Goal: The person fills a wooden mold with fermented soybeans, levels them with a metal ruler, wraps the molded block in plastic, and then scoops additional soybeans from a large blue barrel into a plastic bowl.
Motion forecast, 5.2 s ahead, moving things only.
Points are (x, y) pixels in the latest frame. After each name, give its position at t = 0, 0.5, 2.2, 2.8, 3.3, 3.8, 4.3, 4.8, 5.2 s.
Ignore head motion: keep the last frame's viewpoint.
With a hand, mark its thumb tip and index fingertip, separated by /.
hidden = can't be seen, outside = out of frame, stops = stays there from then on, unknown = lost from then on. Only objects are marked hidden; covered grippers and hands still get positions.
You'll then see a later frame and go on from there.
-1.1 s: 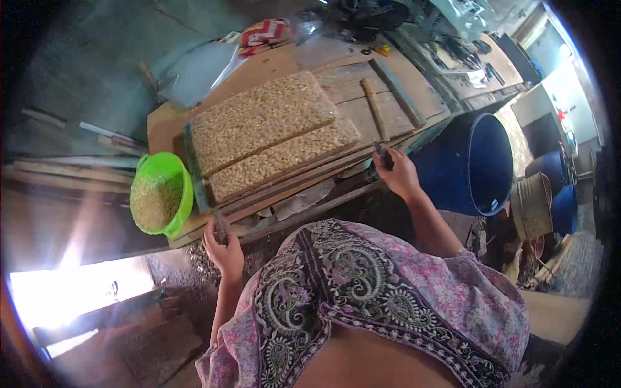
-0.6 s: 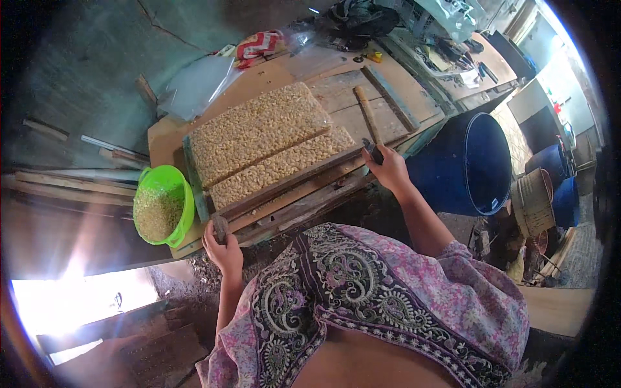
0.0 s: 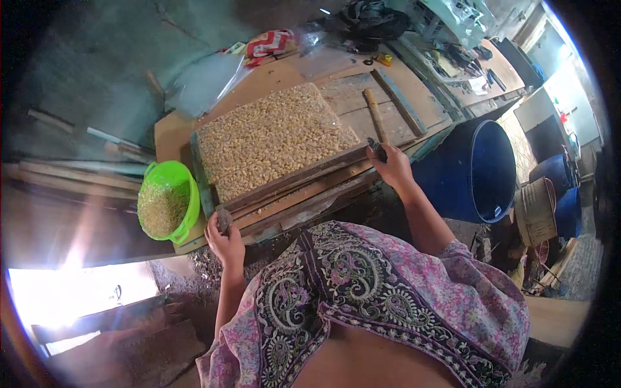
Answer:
long wooden mold frame: (299, 182) (298, 184) (301, 183) (299, 187) (299, 186) (302, 184) (350, 129) (334, 52) (313, 54)
left hand: (229, 226)/(215, 214) (225, 199)/(221, 200) (214, 174)/(209, 171) (212, 173)/(200, 168) (210, 171)/(196, 159) (211, 165)/(200, 158) (263, 194)/(254, 164) (269, 207)/(249, 191) (276, 249)/(265, 250)
right hand: (371, 157)/(384, 144) (373, 154)/(384, 147) (375, 156)/(383, 148) (374, 159)/(384, 146) (374, 158)/(385, 146) (373, 157)/(384, 146) (434, 134)/(441, 130) (382, 68)/(398, 67) (350, 61)/(355, 54)

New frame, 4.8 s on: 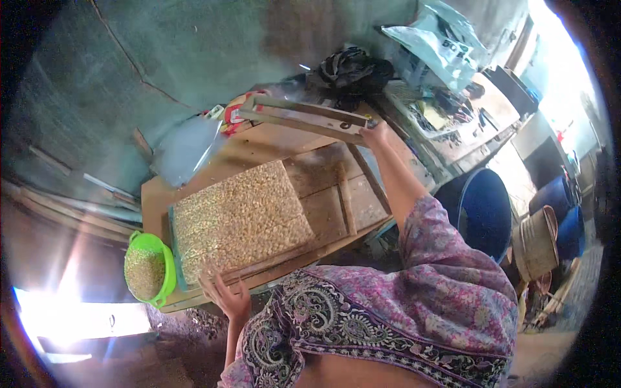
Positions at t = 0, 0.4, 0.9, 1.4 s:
long wooden mold frame: (309, 118) (288, 120) (294, 120) (294, 120)
short wooden stick: (345, 198) (345, 198) (339, 176) (291, 112)
left hand: (239, 282)/(219, 269) (249, 316)/(240, 314) (268, 324)/(265, 322) (258, 306)/(259, 300)
right hand: (361, 131)/(379, 127) (327, 125)/(334, 116) (336, 181)/(331, 170) (313, 157)/(310, 145)

